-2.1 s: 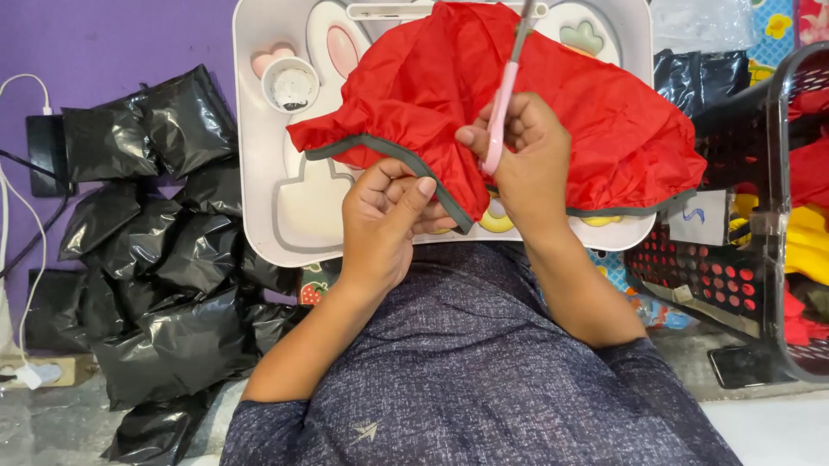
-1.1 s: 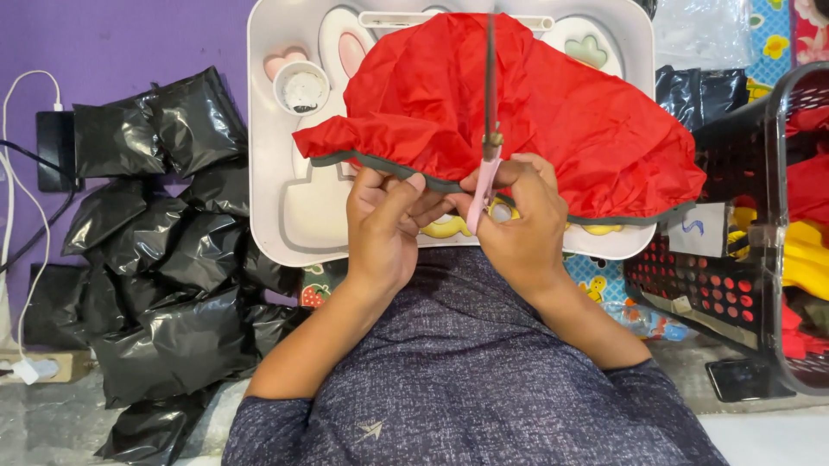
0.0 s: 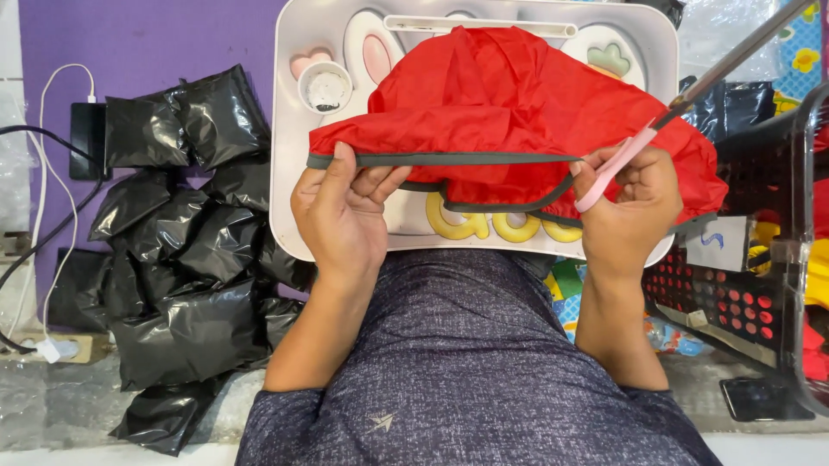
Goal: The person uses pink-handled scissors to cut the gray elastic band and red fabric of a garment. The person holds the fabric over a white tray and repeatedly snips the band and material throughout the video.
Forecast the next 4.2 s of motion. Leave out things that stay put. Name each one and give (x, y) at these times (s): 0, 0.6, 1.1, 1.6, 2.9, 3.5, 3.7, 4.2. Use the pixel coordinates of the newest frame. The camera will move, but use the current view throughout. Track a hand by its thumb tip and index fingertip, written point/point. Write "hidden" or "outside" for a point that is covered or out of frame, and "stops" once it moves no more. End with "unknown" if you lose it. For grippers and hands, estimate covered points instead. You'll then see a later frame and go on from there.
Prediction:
pink-handled scissors: (671, 113) (619, 95) (558, 153) (606, 170) (643, 71) (551, 93) (563, 81) (753, 105)
red garment with gray elastic trim: (512, 123) (483, 126) (499, 128) (496, 131) (491, 151) (513, 135) (509, 129) (501, 106)
left hand: (335, 149)/(352, 156) (421, 154)/(435, 146) (499, 217)/(504, 171) (415, 161)/(420, 183) (404, 183)/(426, 170) (466, 175)/(481, 132) (453, 167)/(474, 116) (411, 149)/(412, 123)
right hand: (572, 160)/(605, 157) (518, 167)/(552, 157) (494, 168)/(514, 165) (545, 171)/(565, 180) (586, 164)/(606, 136) (504, 186)/(538, 162) (519, 155)/(553, 149) (622, 147)/(659, 139)

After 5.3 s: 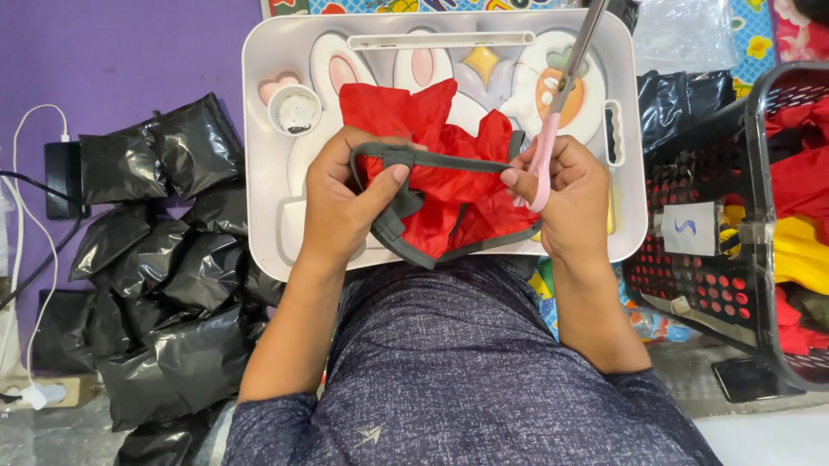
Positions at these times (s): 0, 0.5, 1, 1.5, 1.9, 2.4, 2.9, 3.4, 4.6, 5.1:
pink-handled scissors: (563, 88) (564, 147) (491, 178) (492, 176) (493, 182) (502, 182) (508, 188) (491, 184) stops
red garment with gray elastic trim: (434, 168) (429, 168) (423, 180) (422, 186) (422, 179) (424, 186) (421, 175) (422, 172) (428, 178) (428, 186)
left hand: (409, 169)/(385, 166) (394, 159)/(380, 132) (386, 166)/(390, 150) (397, 180)/(404, 162) (399, 190)/(406, 177) (401, 189)/(408, 184) (397, 181)/(404, 175) (402, 194)/(408, 186) (406, 198)/(412, 189) (407, 191)/(413, 183)
right hand: (502, 172)/(526, 160) (513, 207)/(549, 189) (515, 226)/(524, 199) (520, 216)/(532, 197) (515, 218)/(538, 197) (523, 221)/(549, 204) (517, 247)/(551, 209) (524, 234)/(534, 201) (499, 252)/(531, 205) (530, 234)/(539, 212)

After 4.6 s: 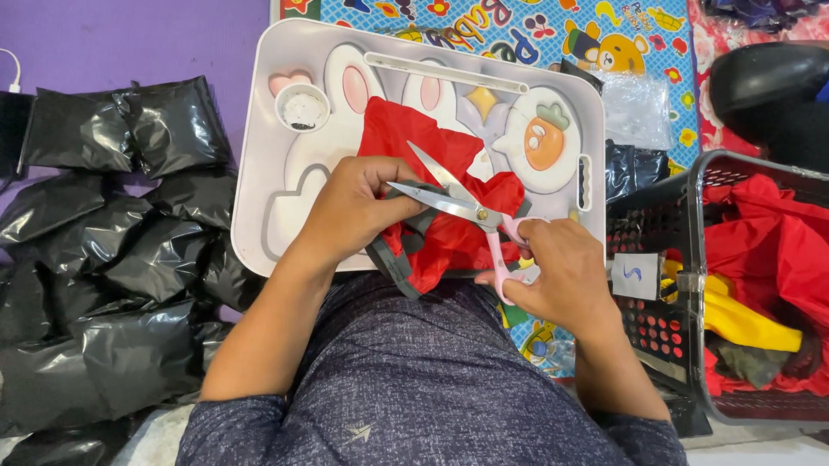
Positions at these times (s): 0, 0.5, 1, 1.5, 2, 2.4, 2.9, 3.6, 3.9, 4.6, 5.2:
pink-handled scissors: (482, 215) (484, 215) (496, 224) (479, 218) (486, 216) (482, 220) (500, 214) (481, 219) stops
right hand: (483, 273)/(515, 234) (509, 260)/(521, 240) (493, 286)/(523, 250) (490, 276)/(516, 243) (503, 266)/(524, 238) (494, 262)/(518, 240) (487, 280)/(520, 244) (499, 265)/(516, 238) (501, 263)/(517, 247) (493, 274)/(523, 253) (497, 264)/(517, 241)

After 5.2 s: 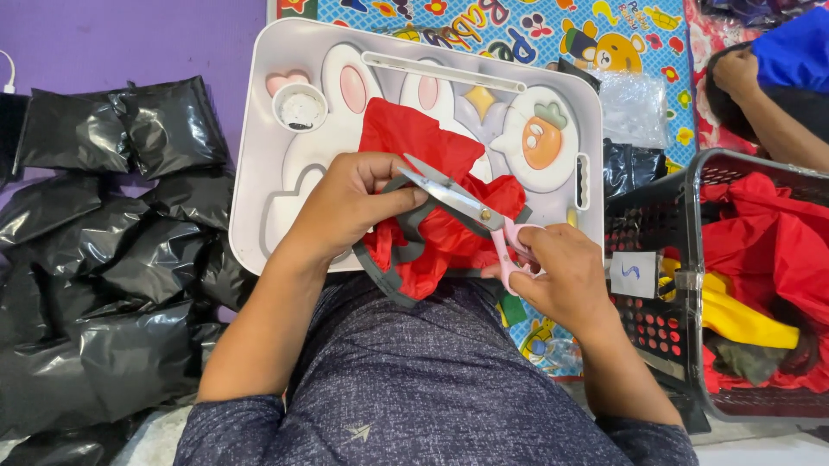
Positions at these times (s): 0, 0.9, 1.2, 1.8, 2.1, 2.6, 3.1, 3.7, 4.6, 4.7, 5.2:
pink-handled scissors: (486, 215) (473, 169) (497, 171) (517, 169) (512, 166) (485, 171) (467, 229) (464, 231) (461, 235) (460, 233) (483, 228)
red garment with gray elastic trim: (438, 201) (462, 182) (463, 175) (459, 178) (455, 177) (451, 181) (452, 175) (451, 169) (445, 161) stops
left hand: (415, 202)/(425, 193) (449, 204)/(447, 199) (366, 146)/(372, 181) (466, 240)/(443, 165) (457, 268)/(437, 164) (445, 213)/(453, 192) (419, 188)/(431, 182) (404, 192)/(422, 188) (400, 179)/(416, 193) (395, 179)/(416, 191) (430, 191)/(423, 182)
right hand: (496, 264)/(517, 240) (436, 238)/(457, 207) (464, 210)/(481, 201) (467, 210)/(489, 200) (467, 217)/(491, 196) (456, 236)/(468, 203) (465, 281)/(499, 252) (466, 278)/(494, 262) (460, 287)/(493, 273) (463, 282)/(493, 274) (467, 293)/(490, 267)

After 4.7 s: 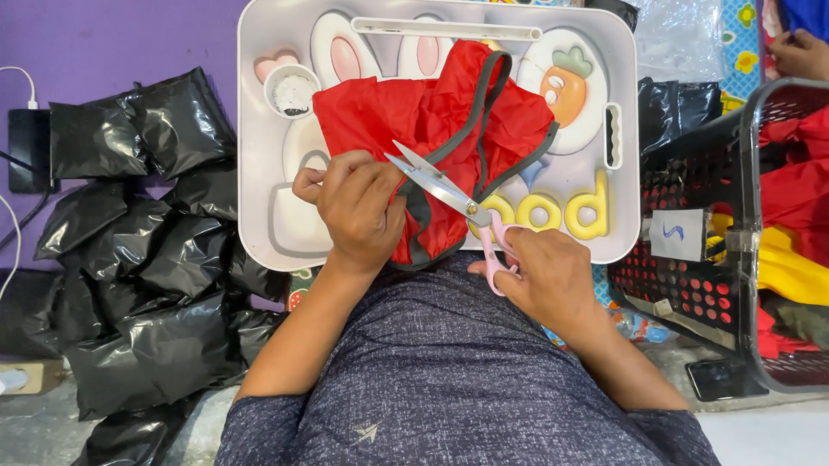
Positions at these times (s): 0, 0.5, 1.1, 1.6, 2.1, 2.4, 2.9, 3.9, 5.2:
pink-handled scissors: (471, 210) (495, 203) (502, 207) (512, 206) (516, 202) (513, 200) (509, 203) (503, 198) (500, 200)
red garment with gray elastic trim: (434, 140) (429, 149) (414, 149) (401, 153) (399, 156) (397, 156) (392, 158) (385, 162) (393, 164)
left hand: (383, 166)/(409, 176) (414, 179)/(412, 167) (418, 179)/(419, 166) (415, 183)/(422, 161) (403, 192)/(424, 172) (397, 197)/(412, 186) (395, 202)/(422, 189) (383, 206)/(433, 185) (403, 188)/(408, 158)
right hand: (477, 262)/(508, 252) (481, 273)/(505, 244) (518, 265)/(545, 244) (534, 257)/(558, 237) (559, 259)/(570, 212) (557, 258)/(567, 213) (544, 262)/(563, 212) (547, 250)/(558, 208) (501, 259)/(536, 229)

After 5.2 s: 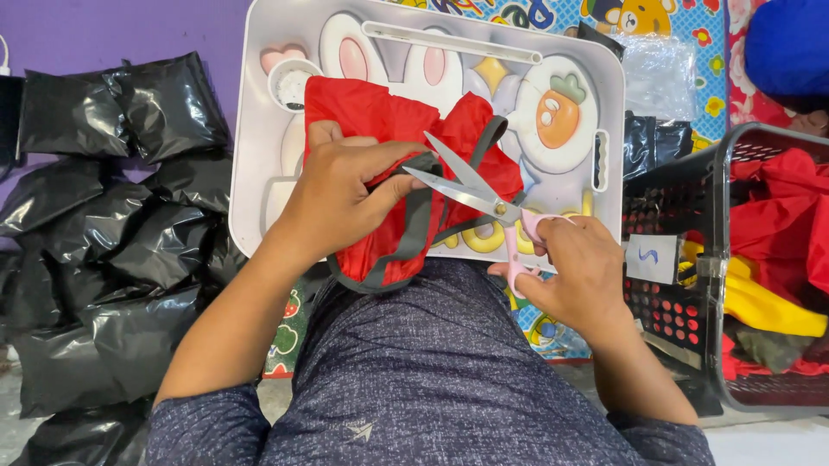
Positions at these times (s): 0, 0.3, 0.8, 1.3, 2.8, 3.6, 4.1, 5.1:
pink-handled scissors: (500, 208) (497, 209) (502, 208) (494, 199) (528, 113) (511, 151) (498, 209) (516, 200)
red garment with gray elastic trim: (412, 162) (418, 161) (416, 162) (422, 171) (453, 153) (465, 151) (458, 144) (453, 152)
left hand: (419, 185)/(427, 157) (420, 179)/(426, 151) (425, 175)/(427, 153) (420, 178)/(433, 147) (428, 171)/(425, 159) (442, 185)/(449, 169) (430, 181)/(434, 163) (416, 168)/(426, 170)
right hand: (496, 265)/(532, 238) (512, 264)/(532, 252) (520, 258)/(539, 242) (510, 247)/(520, 230) (462, 183)/(481, 166) (473, 213)/(490, 192) (509, 263)/(529, 249) (498, 263)/(513, 241)

